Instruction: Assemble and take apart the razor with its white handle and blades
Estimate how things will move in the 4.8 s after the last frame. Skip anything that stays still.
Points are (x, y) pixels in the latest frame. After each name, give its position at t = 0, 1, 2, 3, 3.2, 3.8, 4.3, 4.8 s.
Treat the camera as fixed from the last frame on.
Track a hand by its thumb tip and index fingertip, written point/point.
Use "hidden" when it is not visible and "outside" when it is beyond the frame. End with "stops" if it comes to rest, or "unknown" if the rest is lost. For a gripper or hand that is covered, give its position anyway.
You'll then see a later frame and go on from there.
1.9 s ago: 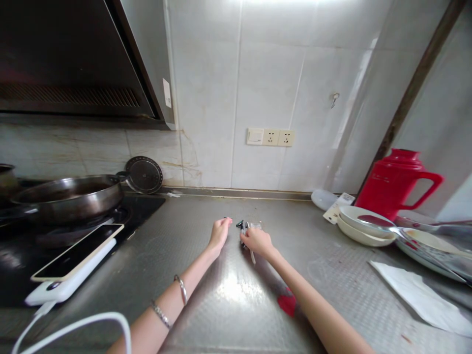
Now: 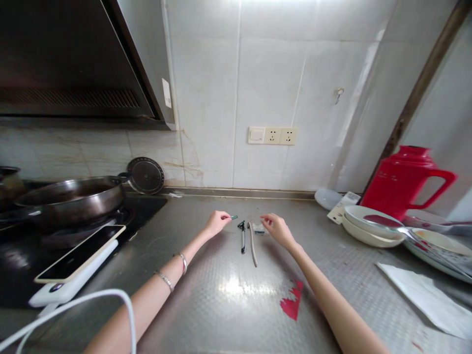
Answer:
black and silver razor: (243, 237) (243, 237) (243, 237) (245, 233) (244, 232) (250, 221) (303, 229) (324, 241)
green razor blade cartridge: (234, 217) (252, 222) (258, 227) (259, 228) (259, 228) hidden hidden hidden
left hand: (230, 219)/(232, 221) (235, 226)/(237, 228) (238, 231)/(238, 236) (246, 241)/(241, 244) (245, 240)/(242, 242) (253, 232)/(248, 231) (258, 244)/(251, 247) (256, 246)/(252, 248)
right hand: (263, 221)/(260, 219) (257, 225)/(256, 225) (264, 228)/(263, 228) (266, 223)/(263, 225) (264, 223)/(262, 224) (247, 222)/(249, 219) (298, 227)/(296, 230) (322, 239)/(318, 240)

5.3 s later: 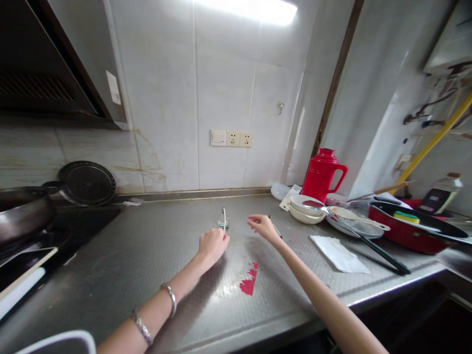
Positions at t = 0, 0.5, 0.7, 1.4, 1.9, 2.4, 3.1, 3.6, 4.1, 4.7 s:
white toothbrush-like handle: (225, 227) (234, 224) (243, 223) (283, 229) stops
clear plastic blade case: (223, 225) (223, 225) (223, 225) (223, 225) (224, 225) (225, 225) (239, 234) (281, 218) (284, 221) (288, 224)
left hand: (225, 235)/(222, 241) (235, 237)/(232, 240) (234, 235)/(230, 242) (221, 232)/(219, 220) (221, 232)/(222, 221) (223, 231)/(221, 220) (236, 241)/(234, 227) (220, 234)/(217, 225) (212, 230)/(210, 224) (210, 231)/(209, 226)
right hand: (249, 222)/(247, 219) (231, 224)/(229, 224) (241, 220)/(240, 222) (281, 226)/(282, 230) (282, 226)/(282, 228) (275, 222)/(273, 224) (242, 244)/(236, 228) (287, 227)/(277, 215) unknown

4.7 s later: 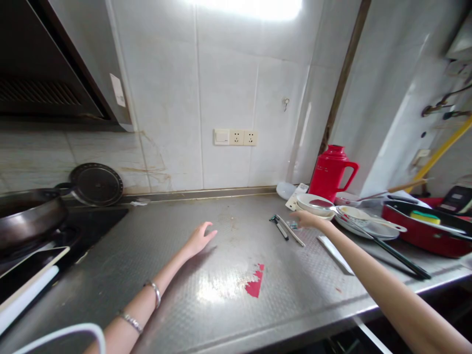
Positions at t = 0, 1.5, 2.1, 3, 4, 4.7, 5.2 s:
black and silver razor: (280, 228) (280, 228) (280, 228) (280, 228) (279, 225) (236, 221) (219, 233)
left hand: (215, 231)/(213, 226) (181, 238)/(178, 229) (181, 239)/(181, 231) (181, 238)/(181, 231) (205, 231)/(208, 234) (235, 218)/(234, 229) (220, 226)/(219, 234)
right hand: (301, 226)/(289, 218) (242, 228)/(241, 224) (244, 229)/(241, 226) (248, 227)/(245, 223) (284, 230)/(282, 231) (242, 229)/(241, 232) (236, 230)/(241, 239)

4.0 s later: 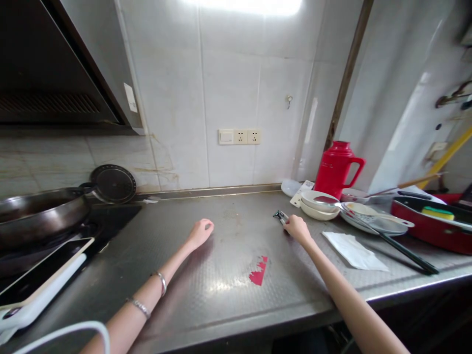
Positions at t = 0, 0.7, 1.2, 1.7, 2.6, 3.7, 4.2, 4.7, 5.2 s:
black and silver razor: (282, 220) (240, 216) (224, 227) (217, 229) stops
white toothbrush-like handle: (285, 217) (285, 217) (285, 217) (285, 217) (291, 226) (224, 231) stops
left hand: (211, 225)/(214, 228) (239, 213)/(238, 224) (226, 221)/(224, 229) (218, 227)/(215, 230) (218, 231)/(215, 238) (216, 227)/(216, 233) stops
right hand: (287, 226)/(286, 226) (246, 223)/(245, 227) (240, 224)/(245, 233) (272, 222)/(276, 232) (290, 225)/(294, 229) (224, 227)/(227, 228) (250, 217)/(252, 217) (298, 224)/(304, 219) (297, 223)/(302, 219)

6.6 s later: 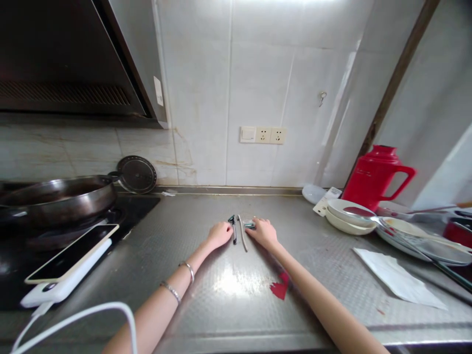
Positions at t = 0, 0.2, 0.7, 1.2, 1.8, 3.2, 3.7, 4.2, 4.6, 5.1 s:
black and silver razor: (235, 230) (235, 230) (235, 230) (235, 230) (235, 230) (235, 230) (234, 230) (223, 222) (219, 223) (222, 225)
left hand: (231, 229)/(231, 235) (230, 229)/(230, 235) (230, 229)/(230, 235) (223, 221)/(223, 227) (213, 222)/(208, 217) (232, 222)/(228, 227) (236, 224)/(234, 226) (225, 213)/(227, 217) (222, 214)/(225, 220) (225, 217)/(226, 222)
right hand: (247, 229)/(253, 227) (248, 230)/(251, 218) (252, 231)/(247, 215) (256, 222)/(255, 212) (266, 228)/(264, 221) stops

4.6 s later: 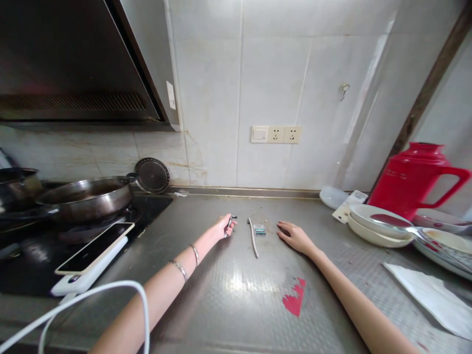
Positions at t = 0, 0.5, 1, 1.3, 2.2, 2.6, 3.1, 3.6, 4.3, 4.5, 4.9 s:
black and silver razor: (229, 225) (231, 228) (233, 228) (233, 228) (241, 226) (243, 226) (242, 223) stops
white toothbrush-like handle: (253, 238) (253, 238) (253, 238) (253, 238) (253, 238) (254, 237) (261, 210) (259, 213) (259, 214) (263, 213) (263, 213)
green razor blade cartridge: (234, 217) (236, 221) (237, 219) (228, 209) stops
left hand: (232, 217)/(235, 222) (235, 220)/(236, 225) (236, 221)/(237, 226) (237, 218)/(239, 226) (245, 218)/(246, 220) (249, 220)/(247, 222) stops
right hand: (279, 233)/(276, 225) (279, 233)/(276, 225) (279, 233)/(276, 225) (279, 232)/(276, 225) (274, 223)/(274, 228) (250, 234)/(255, 239) (270, 215)/(264, 214) stops

